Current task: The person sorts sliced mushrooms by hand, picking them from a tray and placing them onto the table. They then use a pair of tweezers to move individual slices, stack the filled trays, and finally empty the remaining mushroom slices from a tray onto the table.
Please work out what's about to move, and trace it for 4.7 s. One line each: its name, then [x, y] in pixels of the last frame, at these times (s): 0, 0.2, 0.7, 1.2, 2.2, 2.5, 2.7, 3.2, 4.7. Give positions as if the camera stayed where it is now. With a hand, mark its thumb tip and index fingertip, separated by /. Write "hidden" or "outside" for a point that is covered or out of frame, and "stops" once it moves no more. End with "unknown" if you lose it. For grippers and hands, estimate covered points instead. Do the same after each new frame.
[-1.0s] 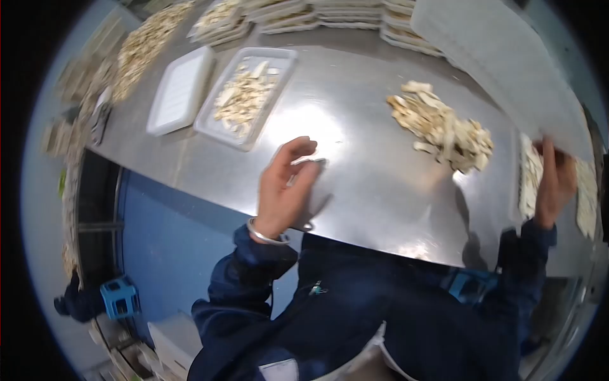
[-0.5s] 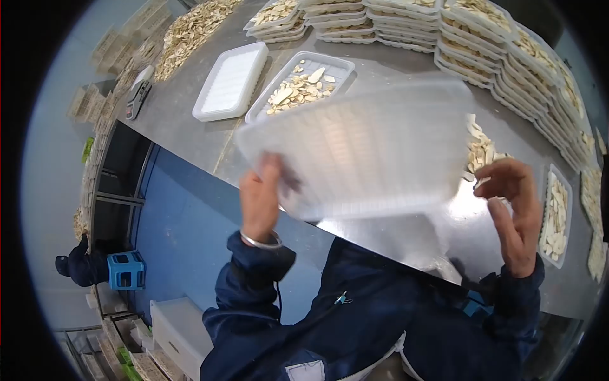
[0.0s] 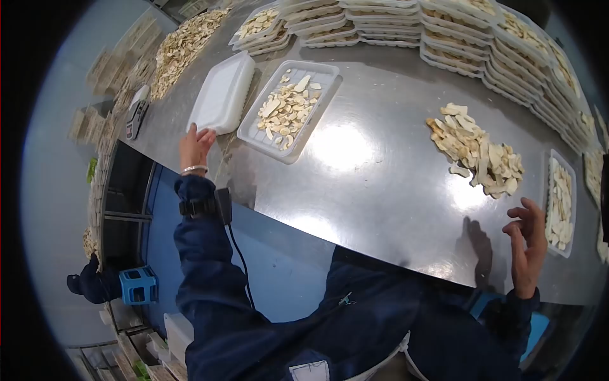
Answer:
light blue plastic stool: [533, 331] [533, 331] [533, 331] [533, 331] [533, 331] [533, 331] [533, 331] [531, 328] [511, 323]
left hand: [193, 123]/[200, 128] [201, 128]/[185, 126] [237, 128]/[233, 120] [324, 201]/[316, 211] [417, 244]/[415, 243] [464, 251]/[473, 233] [495, 252]/[499, 228] [514, 256]/[516, 227] [499, 250]/[510, 232]
right hand: [516, 228]/[524, 200] [519, 231]/[523, 209] [519, 264]/[520, 257] [517, 267]/[520, 266] [519, 271]/[518, 274] [548, 291]/[546, 290] [560, 305]/[558, 305] [521, 332]/[526, 332] [522, 314]/[523, 314]

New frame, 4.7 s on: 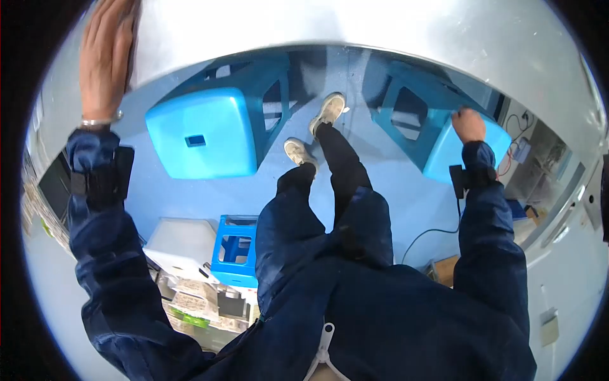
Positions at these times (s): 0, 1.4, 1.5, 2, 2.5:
small white mushroom slice: hidden [344, 111] [346, 111] [326, 127] [286, 204]
left hand: [131, 24]/outside [234, 208]/[227, 206] [234, 208]/[227, 205] [243, 216]/[243, 211] [276, 196]/[292, 199]
right hand: [453, 115]/[457, 116] [347, 112]/[347, 104] [348, 113]/[348, 106] [328, 124]/[327, 124] [300, 181]/[295, 179]

